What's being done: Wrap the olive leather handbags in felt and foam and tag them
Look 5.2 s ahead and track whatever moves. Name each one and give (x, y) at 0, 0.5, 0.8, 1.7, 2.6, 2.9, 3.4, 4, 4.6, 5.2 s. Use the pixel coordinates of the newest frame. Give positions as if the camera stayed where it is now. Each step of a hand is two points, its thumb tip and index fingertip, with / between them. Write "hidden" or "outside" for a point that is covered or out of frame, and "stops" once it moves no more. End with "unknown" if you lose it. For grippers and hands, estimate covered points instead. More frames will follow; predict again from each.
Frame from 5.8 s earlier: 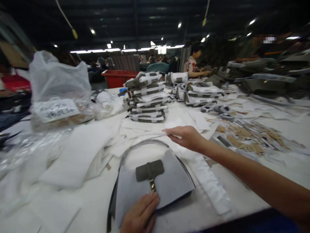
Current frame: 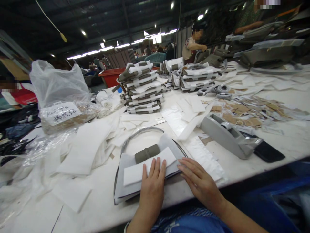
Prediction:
olive leather handbag with felt sheet: (149, 168) (150, 167) (148, 170) (135, 169) (136, 169) (134, 169) (140, 174) (133, 180) stops
white rectangular foam pad: (149, 167) (148, 167) (143, 170) (127, 172) (130, 169) (130, 168) (139, 173) (132, 180) (133, 180) (134, 177)
thin translucent white wrapping strip: hidden hidden hidden (196, 172) (168, 189) (166, 187) (161, 145) (158, 145) (164, 156) (167, 164)
left hand: (157, 176)/(164, 161) (154, 177)/(165, 163) (150, 179)/(160, 165) (142, 171)/(140, 159) (143, 173)/(148, 160) (145, 173)/(150, 161) (156, 182)/(162, 171) (151, 188)/(156, 177) (150, 187)/(156, 175) (150, 185)/(156, 174)
right hand: (185, 174)/(176, 166) (186, 170)/(181, 159) (180, 176)/(175, 162) (187, 158)/(184, 157) (160, 165)/(153, 159) (180, 156)/(172, 147) (158, 138)/(159, 136) (154, 141)/(154, 139) (164, 152)/(156, 151) (167, 161)/(156, 162)

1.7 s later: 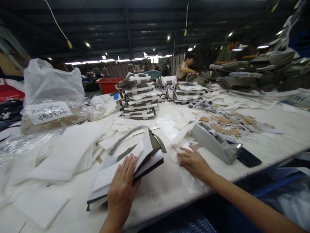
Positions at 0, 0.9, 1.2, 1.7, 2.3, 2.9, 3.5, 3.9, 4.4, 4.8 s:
olive leather handbag with felt sheet: (128, 167) (130, 168) (127, 168) (133, 174) (125, 180) (126, 181) (126, 179) (125, 178) (126, 180) (128, 179)
white rectangular foam pad: (120, 169) (123, 167) (122, 167) (132, 173) (124, 180) (124, 181) (125, 179) (125, 178) (126, 180) (127, 179)
thin translucent white wrapping strip: (188, 175) (160, 192) (159, 190) (155, 147) (151, 149) (157, 157) (160, 166) (162, 191) (163, 186) (163, 193)
left hand: (134, 173)/(134, 158) (135, 175)/(142, 161) (137, 175)/(143, 161) (148, 185)/(155, 172) (142, 192)/(149, 179) (141, 191)/(149, 177) (142, 189)/(149, 176) (142, 188)/(148, 175) (140, 188)/(150, 173) (144, 189)/(152, 175)
right hand: (180, 163)/(177, 162) (153, 169)/(146, 163) (172, 161)/(165, 152) (153, 141)/(153, 140) (147, 145)/(148, 144) (158, 154)/(150, 153) (160, 162)/(149, 164) (166, 183)/(147, 181) (169, 188)/(153, 181) (168, 201)/(155, 194)

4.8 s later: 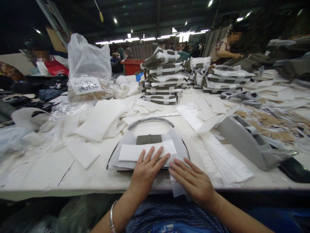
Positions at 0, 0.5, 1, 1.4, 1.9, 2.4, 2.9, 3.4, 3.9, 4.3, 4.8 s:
thin translucent white wrapping strip: (177, 173) (178, 176) (175, 158) (175, 155) (173, 157) (172, 153) (179, 178) (174, 189) (176, 192) (174, 174) (171, 154)
left hand: (160, 165)/(169, 155) (160, 165)/(170, 156) (161, 171)/(170, 155) (169, 166)/(170, 155) (169, 166)/(170, 155) (166, 165)/(170, 154) (167, 166)/(170, 154) (169, 165)/(169, 153) (169, 165)/(169, 153) (170, 166)/(169, 154) (167, 164)/(167, 154)
right hand: (183, 181)/(171, 172) (192, 180)/(179, 173) (178, 164)/(170, 157) (177, 166)/(170, 158) (162, 140)/(163, 140) (197, 185)/(187, 167) (196, 196)/(185, 190) (190, 222)/(178, 213) outside/(180, 224) (189, 185)/(177, 184) (169, 144)/(167, 147)

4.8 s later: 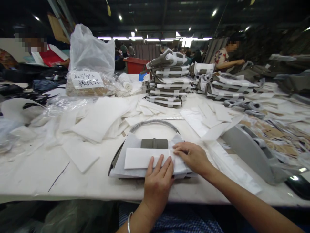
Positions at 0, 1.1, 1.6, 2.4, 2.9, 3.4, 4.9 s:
small piece of clear tape: hidden hidden (278, 147) (300, 179) (209, 169) (173, 157) (171, 151)
left hand: (174, 172)/(175, 161) (177, 175)/(180, 162) (177, 176)/(179, 163) (173, 177)/(180, 169) (177, 174)/(179, 162) stops
right hand: (175, 150)/(174, 153) (267, 143)/(265, 142) (268, 142)/(273, 150) (302, 184)/(298, 189) (213, 170)/(212, 172) (174, 156)/(175, 155) (170, 148)/(169, 140)

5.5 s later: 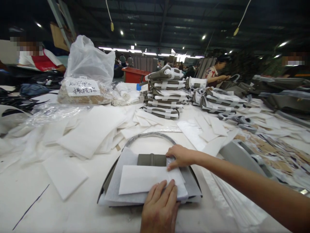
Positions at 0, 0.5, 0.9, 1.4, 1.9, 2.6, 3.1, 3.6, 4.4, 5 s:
olive leather handbag with felt sheet: (151, 179) (153, 181) (152, 178) (168, 172) (161, 164) (160, 158) (162, 152) (190, 172) (186, 184) (187, 183)
white rectangular foam pad: (150, 179) (152, 181) (153, 177) (167, 170) (157, 161) (156, 150) (159, 143) (187, 167) (183, 185) (192, 180)
thin translucent white wrapping strip: (177, 179) (179, 182) (177, 180) (192, 172) (180, 154) (177, 142) (178, 137) (219, 170) (217, 177) (215, 183)
second translucent white wrapping strip: hidden hidden hidden hidden hidden (195, 175) (176, 216) (166, 190) (155, 162) (162, 186)
left hand: (179, 200)/(179, 187) (179, 201)/(180, 188) (163, 202)/(170, 187) (145, 194)/(153, 180) (148, 194)/(146, 176) (143, 181)/(140, 165) (141, 177)/(138, 164) (164, 193)/(171, 183) (172, 212)/(180, 204) (172, 212)/(179, 202)
right hand: (167, 171)/(167, 161) (169, 158)/(166, 157) (183, 200)/(171, 181) (192, 208)/(187, 205) (182, 212)/(183, 201) (196, 198)/(193, 199) (165, 203)/(160, 173) unknown

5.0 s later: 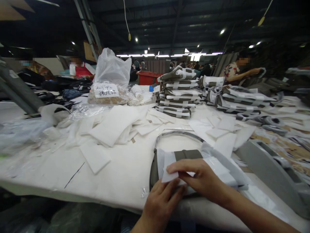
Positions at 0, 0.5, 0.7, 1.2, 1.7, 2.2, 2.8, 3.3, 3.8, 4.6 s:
white rectangular foam pad: (199, 170) (195, 171) (194, 171) (191, 172) (191, 173) (193, 170) stops
thin translucent white wrapping strip: (222, 173) (224, 175) (223, 174) (221, 170) (219, 166) (217, 163) (224, 173) stops
second translucent white wrapping strip: (170, 168) (179, 194) (179, 194) (179, 194) (180, 195) (181, 194) (180, 195) (182, 199) (184, 210) (183, 201)
left hand: (179, 194)/(185, 187) (170, 191)/(175, 181) (174, 193)/(179, 182) (172, 194)/(181, 183) (173, 194)/(181, 183) (169, 191)/(181, 182) (173, 192)/(179, 181) (173, 192)/(180, 181) (173, 193)/(179, 179) (177, 193)/(182, 180)
right hand: (174, 172)/(168, 172) (188, 209)/(179, 205) (187, 212)/(179, 204) (168, 155)/(171, 161) (173, 153)/(171, 157) (174, 164)/(168, 161) (193, 207)/(184, 204) (189, 207)/(180, 203) (197, 221)/(186, 216) (196, 216)/(190, 208)

